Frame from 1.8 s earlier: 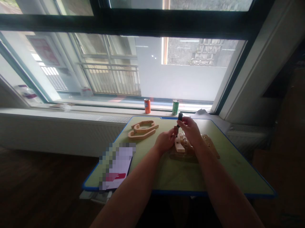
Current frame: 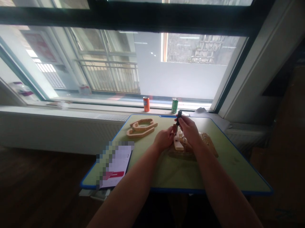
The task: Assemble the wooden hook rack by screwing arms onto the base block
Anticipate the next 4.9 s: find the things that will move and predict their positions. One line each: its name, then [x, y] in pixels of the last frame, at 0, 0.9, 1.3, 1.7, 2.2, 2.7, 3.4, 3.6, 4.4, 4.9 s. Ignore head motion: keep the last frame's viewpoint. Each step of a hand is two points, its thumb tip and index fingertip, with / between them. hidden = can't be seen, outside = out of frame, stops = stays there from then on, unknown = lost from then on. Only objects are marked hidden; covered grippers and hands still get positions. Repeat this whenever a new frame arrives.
wooden base block assembly: [178, 144] [178, 146] [179, 142] [179, 137] [180, 147] [180, 141] stops

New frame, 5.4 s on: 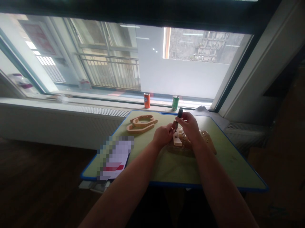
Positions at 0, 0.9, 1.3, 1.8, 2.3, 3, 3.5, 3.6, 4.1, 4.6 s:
dark-handled screwdriver: [179, 117] [185, 115] stops
left hand: [173, 129]/[173, 128] [176, 127]/[175, 130] [174, 127]/[177, 125] [174, 123]/[174, 126] [176, 130]/[178, 127] [176, 127]/[176, 129] [175, 132]/[172, 137] [176, 133]/[173, 137] [175, 131]/[175, 131] [179, 136]/[178, 134]
right hand: [177, 118]/[179, 116] [184, 114]/[187, 113] stops

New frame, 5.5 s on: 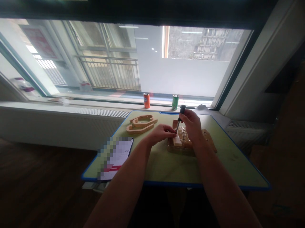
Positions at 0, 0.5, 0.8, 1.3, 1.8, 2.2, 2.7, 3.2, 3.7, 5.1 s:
dark-handled screwdriver: [181, 115] [180, 115] [180, 115] [180, 116] [180, 116] [181, 117] [183, 118] [182, 117] [182, 124] [188, 118]
right hand: [181, 114]/[181, 112] [179, 115]/[179, 113] [179, 115]/[180, 113] [180, 115]/[180, 113] [179, 117]/[179, 112] [182, 114]/[181, 114] [184, 113]/[184, 112] [181, 115]/[182, 112] [183, 115]/[181, 110] [189, 113]/[190, 108]

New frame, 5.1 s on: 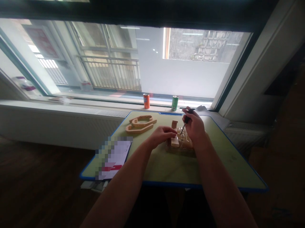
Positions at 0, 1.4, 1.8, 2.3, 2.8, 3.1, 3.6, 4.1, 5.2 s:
right hand: [187, 114]/[189, 108] [188, 114]/[184, 111] [182, 116]/[183, 114] [186, 120]/[188, 119] [190, 116]/[185, 115] [186, 118]/[187, 120] [192, 119]/[187, 115] [192, 116]/[186, 115] [190, 118]/[185, 116]

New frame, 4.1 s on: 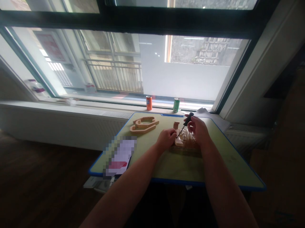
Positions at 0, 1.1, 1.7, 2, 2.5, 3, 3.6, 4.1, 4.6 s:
right hand: [192, 117]/[187, 116] [190, 119]/[186, 117] [191, 118]/[186, 116] [188, 119]/[189, 120] [191, 119]/[188, 116] [188, 120]/[190, 118] [186, 120]/[189, 121] [186, 120]/[190, 122] [184, 121]/[189, 123]

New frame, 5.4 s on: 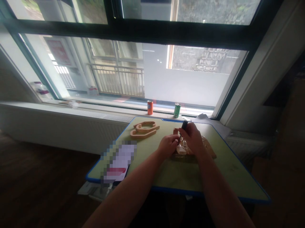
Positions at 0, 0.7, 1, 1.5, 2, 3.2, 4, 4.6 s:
left hand: [177, 141]/[180, 144] [176, 141]/[179, 143] [176, 140]/[179, 143] [176, 140]/[179, 143] [182, 136]/[179, 134] [182, 137]/[182, 137] stops
right hand: [180, 130]/[185, 129] [181, 128]/[183, 128] [182, 128]/[185, 127] [182, 128]/[185, 128] [185, 127]/[183, 126] [186, 126]/[183, 123] [184, 127]/[182, 123] [183, 127]/[182, 124]

